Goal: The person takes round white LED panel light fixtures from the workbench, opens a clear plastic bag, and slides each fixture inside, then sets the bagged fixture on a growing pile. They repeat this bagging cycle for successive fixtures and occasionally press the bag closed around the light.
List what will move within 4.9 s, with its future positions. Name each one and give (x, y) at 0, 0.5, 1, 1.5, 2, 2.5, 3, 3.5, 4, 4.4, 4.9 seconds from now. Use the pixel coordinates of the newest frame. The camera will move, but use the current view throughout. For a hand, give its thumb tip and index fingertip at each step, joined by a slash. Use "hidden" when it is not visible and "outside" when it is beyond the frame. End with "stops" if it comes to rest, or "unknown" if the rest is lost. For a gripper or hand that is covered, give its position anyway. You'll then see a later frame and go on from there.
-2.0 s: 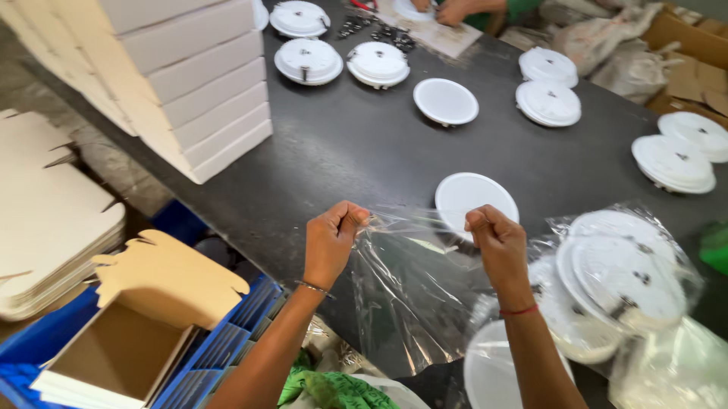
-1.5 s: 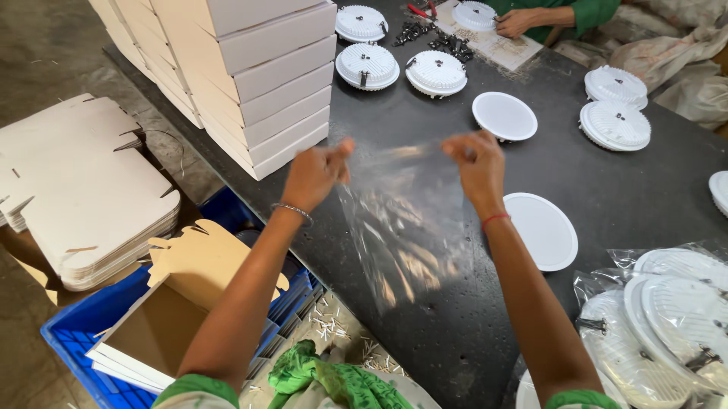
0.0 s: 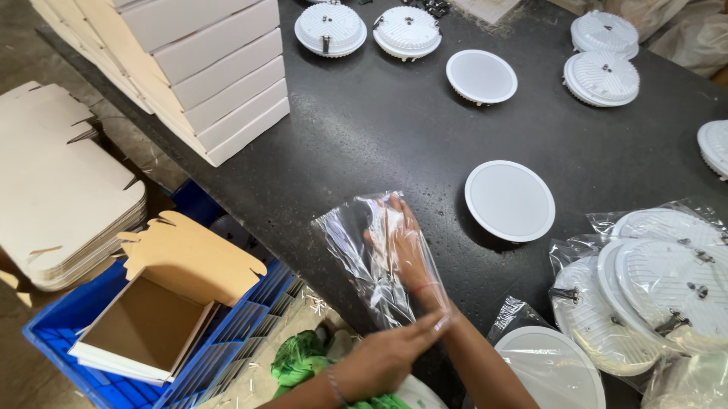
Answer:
clear plastic bag: (375, 256) (360, 215) (339, 190) (344, 186) (342, 186) (329, 190) (308, 214) (322, 216) (314, 213) (307, 209) (310, 224)
round white LED panel light: (510, 201) (510, 201) (510, 201) (510, 201) (482, 228) (432, 250) (441, 253) (424, 249) (359, 230) (334, 222) (313, 212)
left hand: (398, 345)/(447, 311) (324, 168)/(327, 169) (384, 263)/(380, 203) (371, 226)/(383, 205) (376, 222)/(389, 201) (373, 219)/(379, 214) (371, 217)/(373, 211) (382, 221)/(382, 219) (372, 219)/(377, 206) (379, 231)/(380, 223) (319, 292)/(316, 231)
right hand: (367, 235)/(382, 205) (348, 246)/(366, 193) (377, 251)/(394, 209) (491, 236)/(503, 207) (539, 222)/(530, 218) (485, 243)/(473, 239) (497, 244)/(485, 240) (474, 238)/(463, 236) (403, 249)/(398, 237) (381, 240)/(372, 227) (353, 215)/(348, 206)

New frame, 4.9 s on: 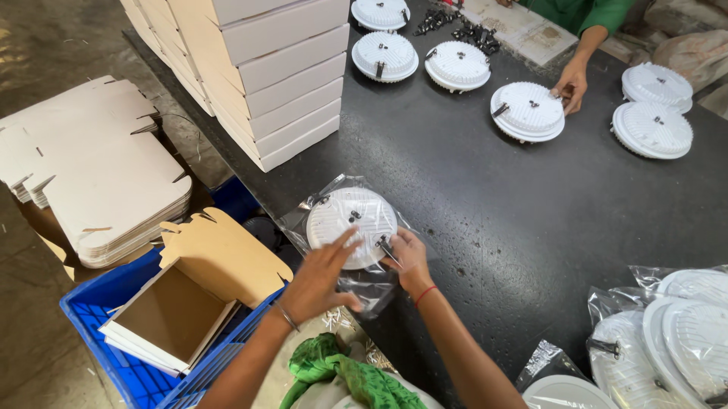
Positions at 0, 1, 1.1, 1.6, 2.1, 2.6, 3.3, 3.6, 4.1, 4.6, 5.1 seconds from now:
clear plastic bag: (350, 239) (422, 292) (434, 324) (438, 337) (442, 350) (430, 351) (477, 364) outside outside outside (552, 258)
round white LED panel light: (351, 227) (417, 310) (432, 345) (437, 351) (440, 361) (428, 359) (473, 369) outside outside outside (551, 260)
bagged round white LED panel light: (566, 395) (566, 395) (566, 395) (566, 395) (566, 395) (566, 395) (566, 395) (566, 395) (568, 362) (570, 334) (572, 309)
bagged round white LED panel light: (697, 354) (697, 354) (697, 354) (697, 354) (697, 354) (697, 354) (697, 354) (697, 354) (697, 354) (697, 354) (714, 359)
left hand: (354, 307)/(359, 246) (395, 252)/(394, 255) (411, 260)/(411, 268) (439, 281)/(429, 277) (472, 330)/(461, 303) (459, 313)/(457, 301) (482, 308)/(491, 297) (505, 308)/(508, 323) outside/(538, 362) outside/(508, 359) (552, 254)/(532, 229)
right hand: (391, 235)/(386, 225) (526, 260)/(512, 250) (487, 294)/(469, 287) (464, 315)/(456, 307) (467, 302)/(466, 312) (462, 309)/(462, 320) (500, 356)/(496, 336) outside outside outside outside

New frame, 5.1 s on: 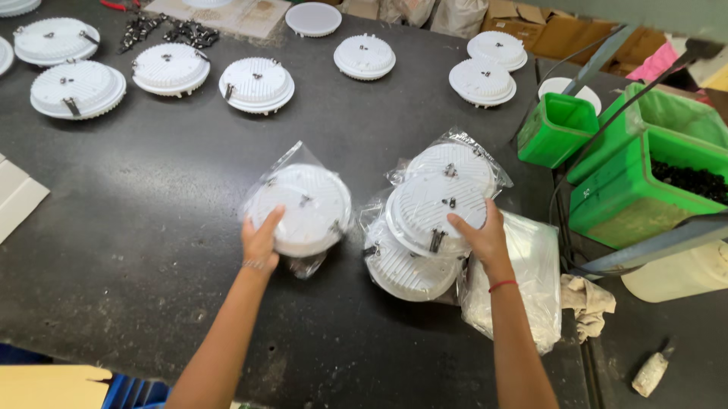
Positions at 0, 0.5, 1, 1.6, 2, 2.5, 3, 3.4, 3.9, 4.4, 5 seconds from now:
clear plastic bag: (298, 207) (365, 169) (367, 175) stops
round white LED panel light: (299, 208) (367, 171) (370, 179) stops
bagged round white LED panel light: (437, 214) (438, 219) (446, 211) (444, 189) (445, 186) stops
round white LED panel light: (171, 66) (171, 66) (171, 66) (171, 66) (171, 66) (171, 66) (171, 66) (167, 68) (176, 188) (170, 314) (178, 154)
round white LED panel light: (172, 89) (172, 89) (172, 89) (172, 89) (172, 89) (172, 89) (172, 89) (153, 82) (147, 209) (136, 271) (136, 271)
round white LED panel light: (258, 106) (258, 106) (258, 106) (258, 106) (258, 106) (258, 106) (258, 106) (240, 99) (247, 195) (258, 283) (258, 283)
round white LED panel light: (256, 83) (256, 83) (256, 83) (256, 83) (256, 83) (256, 83) (256, 83) (257, 83) (277, 177) (331, 323) (257, 156)
left hand: (284, 206)/(268, 192) (361, 159)/(337, 155) (360, 173)/(332, 177) (416, 184)/(392, 168) (382, 183)/(366, 161) (132, 149)/(108, 133) (101, 64)/(80, 60) (113, 62)/(93, 46) (107, 205)/(100, 187) (80, 342)/(94, 330) (134, 165)/(138, 150)
right hand: (451, 217)/(474, 198) (457, 223)/(480, 207) (465, 218)/(489, 192) (459, 194)/(483, 173) (458, 176)/(479, 160) (250, 133)/(263, 132) (243, 82)/(263, 86) (247, 87)/(261, 81) (272, 191)/(283, 183) (356, 331)/(356, 325) (252, 172)/(244, 155)

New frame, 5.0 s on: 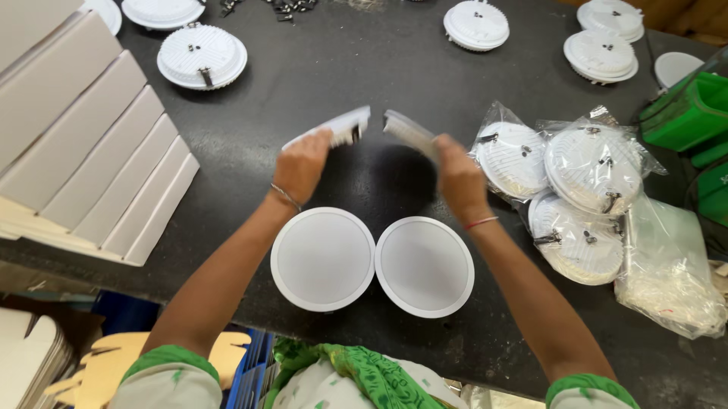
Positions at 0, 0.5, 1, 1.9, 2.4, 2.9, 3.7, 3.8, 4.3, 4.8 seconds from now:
round white LED panel light: (330, 131) (331, 161) stops
round white LED panel light: (323, 259) (323, 259) (321, 266) (338, 267) (338, 267) (338, 267) (338, 267) (338, 267) (338, 267) (390, 246)
round white LED panel light: (424, 266) (424, 266) (464, 280) (469, 284) stops
round white LED panel light: (414, 135) (424, 173) stops
clear plastic bag: hidden hidden hidden (672, 356) (506, 343) (386, 356) (239, 303) (196, 283) (192, 301) (225, 274)
left hand: (323, 145)/(327, 129) (299, 200)/(290, 188) (278, 245)/(275, 244) (659, 351)/(663, 302) (481, 318)/(458, 285) (323, 306)/(323, 299) (145, 237)/(132, 270) (107, 252)/(74, 282) (205, 313)/(183, 285) (276, 309)/(278, 250)
right hand: (446, 154)/(441, 137) (370, 262)/(374, 242) (498, 277)/(503, 264) (670, 327)/(670, 303) (556, 296)/(548, 286) (428, 277)/(425, 271) (278, 199)/(267, 195) (262, 170)/(254, 172) (329, 336)/(327, 291) (436, 244)/(430, 235)

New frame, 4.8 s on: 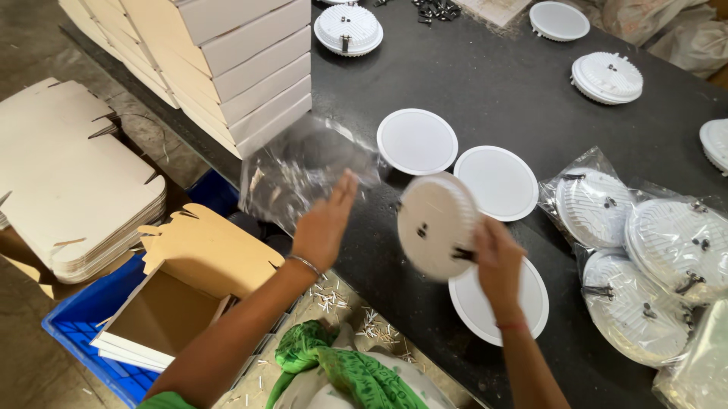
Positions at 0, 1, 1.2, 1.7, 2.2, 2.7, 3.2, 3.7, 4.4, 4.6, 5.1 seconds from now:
round white LED panel light: (438, 226) (403, 259) (389, 257) (382, 257) (383, 248) (386, 234) (353, 211) (355, 207) (372, 272) (371, 264) (373, 255)
clear plastic bag: (305, 173) (327, 225) (317, 230) (312, 219) (381, 220) (377, 227) (347, 222) (349, 220) (387, 253) (382, 249) (377, 248)
left hand: (327, 220)/(350, 173) (360, 282)/(384, 230) (372, 290)/(388, 238) (390, 204)/(386, 205) (407, 238)/(397, 215) (356, 279)/(354, 296) (315, 283)/(312, 301) (335, 254)/(355, 231) (354, 193)/(358, 203) (361, 199)/(364, 193) (386, 177)/(379, 174)
right hand: (481, 232)/(479, 224) (452, 259)/(440, 250) (436, 258)/(424, 246) (428, 262)/(419, 250) (423, 273)/(416, 269) (418, 260)/(413, 254) (381, 234)/(381, 222) (380, 239)/(380, 232) (420, 222)/(406, 222) (410, 226)/(400, 224) (392, 218)/(391, 215)

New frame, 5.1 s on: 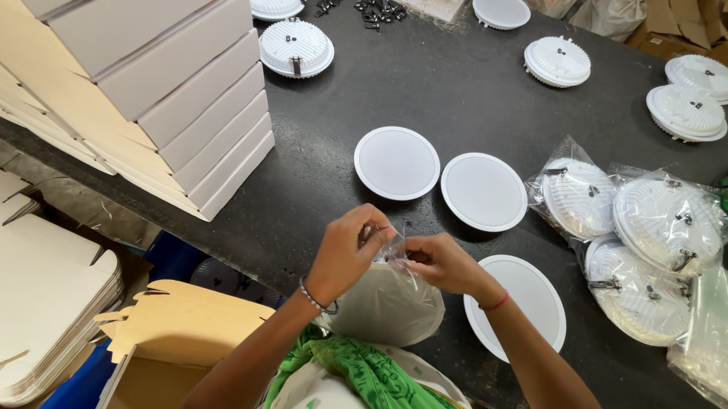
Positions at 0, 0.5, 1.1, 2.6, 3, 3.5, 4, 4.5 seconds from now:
round white LED panel light: (384, 304) (390, 309) (382, 306) (700, 211) stops
clear plastic bag: (384, 293) (390, 301) (382, 300) (708, 209) stops
left hand: (391, 231)/(382, 227) (415, 266)/(403, 253) (385, 256)/(393, 252) (556, 348)/(557, 326) outside outside outside outside
right hand: (400, 266)/(397, 260) (403, 257)/(404, 254) (404, 252)/(405, 252) outside outside outside outside outside

